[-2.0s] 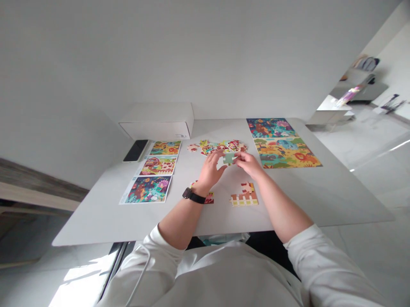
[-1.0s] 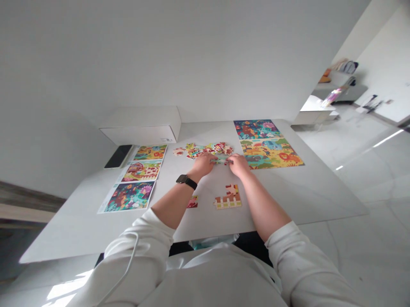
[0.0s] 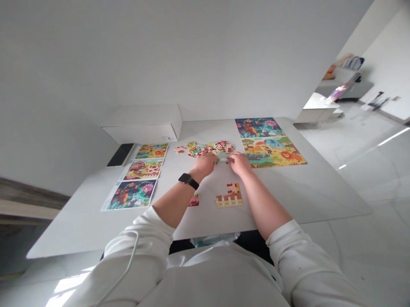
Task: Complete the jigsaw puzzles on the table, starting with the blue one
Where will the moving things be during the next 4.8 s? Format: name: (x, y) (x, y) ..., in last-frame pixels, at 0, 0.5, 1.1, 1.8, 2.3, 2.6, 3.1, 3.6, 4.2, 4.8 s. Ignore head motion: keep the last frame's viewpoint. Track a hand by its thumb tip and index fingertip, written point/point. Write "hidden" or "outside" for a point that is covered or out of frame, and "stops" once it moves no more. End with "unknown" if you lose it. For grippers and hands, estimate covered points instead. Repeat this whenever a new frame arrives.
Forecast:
pale green puzzle piece: hidden hidden hidden hidden hidden hidden (199, 138) (204, 157) (206, 160) (207, 162)
left hand: (212, 162)/(219, 161) (213, 163)/(220, 162) (189, 159)/(184, 168) (195, 149)/(196, 146) (195, 150)/(200, 143) (196, 150)/(201, 143) (197, 148)/(201, 138) (200, 164)/(206, 150) (206, 165)/(202, 158) (206, 166)/(202, 164)
right hand: (231, 161)/(227, 159) (232, 161)/(228, 159) (226, 161)/(220, 156) (232, 157)/(227, 150) (230, 157)/(225, 151) (229, 158)/(224, 152) (228, 158)/(223, 152) (215, 159)/(214, 159) (213, 163)/(216, 163) (211, 167)/(214, 164)

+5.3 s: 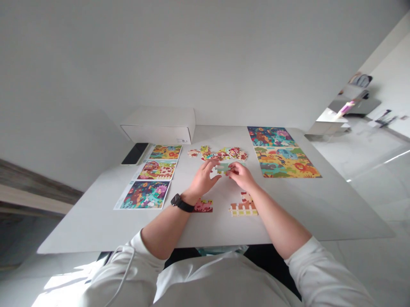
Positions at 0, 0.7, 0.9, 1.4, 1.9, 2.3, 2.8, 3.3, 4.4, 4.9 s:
pale green puzzle piece: (222, 170) (220, 164) (213, 157) (223, 161) (224, 164) (225, 165) (225, 165) (226, 166) (221, 165) (221, 165)
left hand: (220, 175)/(220, 165) (215, 170)/(216, 165) (210, 162)/(211, 158) (218, 163)/(219, 161) (218, 168)/(220, 165) (219, 169)/(222, 166) (220, 169)/(223, 167) (224, 173)/(228, 168) (193, 146)/(194, 139) (212, 154)/(213, 149)
right hand: (226, 172)/(229, 169) (237, 165)/(237, 163) (244, 164)/(241, 162) (241, 167)/(238, 165) (240, 169)/(237, 168) stops

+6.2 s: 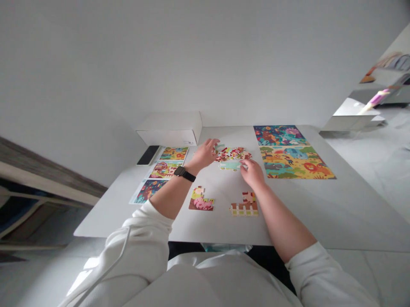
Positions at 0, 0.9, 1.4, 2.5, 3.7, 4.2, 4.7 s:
red roof puzzle piece: (218, 148) (221, 169) (221, 170) (206, 166) (202, 166) stops
left hand: (215, 154)/(219, 143) (218, 175)/(221, 164) (219, 174)/(220, 165) (201, 168)/(205, 167) (197, 155)/(193, 168) stops
right hand: (242, 166)/(239, 163) (227, 171)/(230, 171) (226, 171)/(229, 172) (234, 168)/(235, 166) (240, 154)/(240, 152) (240, 151)/(241, 150) (238, 155)/(231, 150)

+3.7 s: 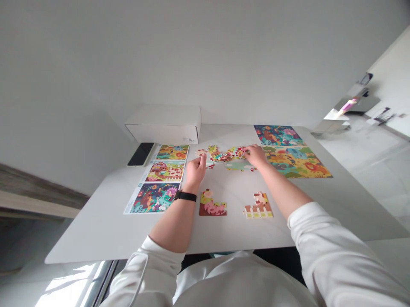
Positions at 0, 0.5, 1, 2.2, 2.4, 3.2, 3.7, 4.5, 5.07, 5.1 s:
red roof puzzle piece: (210, 166) (210, 166) (210, 166) (224, 168) (224, 167) (210, 166) (211, 167) stops
red roof puzzle piece: (244, 152) (243, 151) (240, 150) (232, 167) (232, 166) (235, 155) (220, 166) stops
left hand: (205, 154)/(199, 169) (204, 154)/(202, 169) (202, 153)/(202, 168) (225, 167)/(221, 171) (224, 165)/(220, 170) (206, 165)/(208, 159) (205, 168)/(209, 163) (207, 168)/(211, 163) (211, 168)/(214, 165) (211, 169)/(214, 165)
right hand: (244, 153)/(244, 152) (244, 150)/(244, 149) (241, 154)/(234, 149) (231, 164)/(233, 162) (232, 165)/(234, 159) (237, 160)/(235, 155) (224, 167)/(221, 165) (224, 169)/(218, 166) (225, 166)/(220, 163) (225, 166)/(220, 163)

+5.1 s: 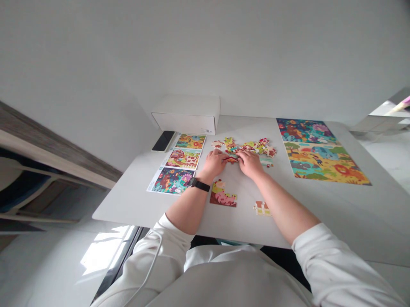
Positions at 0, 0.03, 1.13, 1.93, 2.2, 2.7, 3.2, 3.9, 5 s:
left hand: (225, 160)/(228, 157) (225, 160)/(228, 157) (221, 162)/(228, 159) (217, 149)/(221, 150) (216, 144)/(215, 157) (221, 147)/(216, 160) (223, 149)/(217, 161) (211, 148)/(214, 146) (210, 148)/(207, 141)
right hand: (239, 159)/(235, 155) (239, 159)/(235, 155) (230, 162)/(230, 154) (248, 150)/(244, 145) (265, 135)/(262, 133) (284, 142)/(281, 138) (271, 153)/(272, 150) (274, 144)/(271, 139) (247, 145)/(243, 134)

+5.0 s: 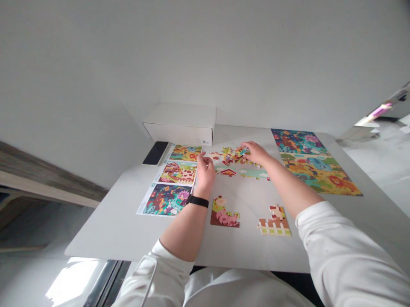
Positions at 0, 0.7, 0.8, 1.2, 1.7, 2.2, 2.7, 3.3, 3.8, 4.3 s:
red and yellow striped puzzle piece: hidden hidden hidden hidden hidden (240, 156) (235, 158) (234, 158) (244, 166) (239, 179)
left hand: (208, 160)/(205, 153) (210, 161)/(208, 154) (211, 161)/(208, 154) (212, 161)/(210, 154) (213, 162)/(212, 154) (214, 163)/(213, 155) (214, 163)/(213, 155) (215, 163)/(214, 154) (225, 163)/(228, 163) (235, 177)/(232, 177)
right hand: (245, 156)/(240, 145) (242, 157)/(239, 148) (242, 159)/(236, 150) (248, 152)/(247, 145) (246, 157)/(246, 149) (241, 158)/(240, 150) (231, 165)/(231, 158) (235, 160)/(235, 158) (249, 172)/(251, 170) (243, 183)/(244, 182)

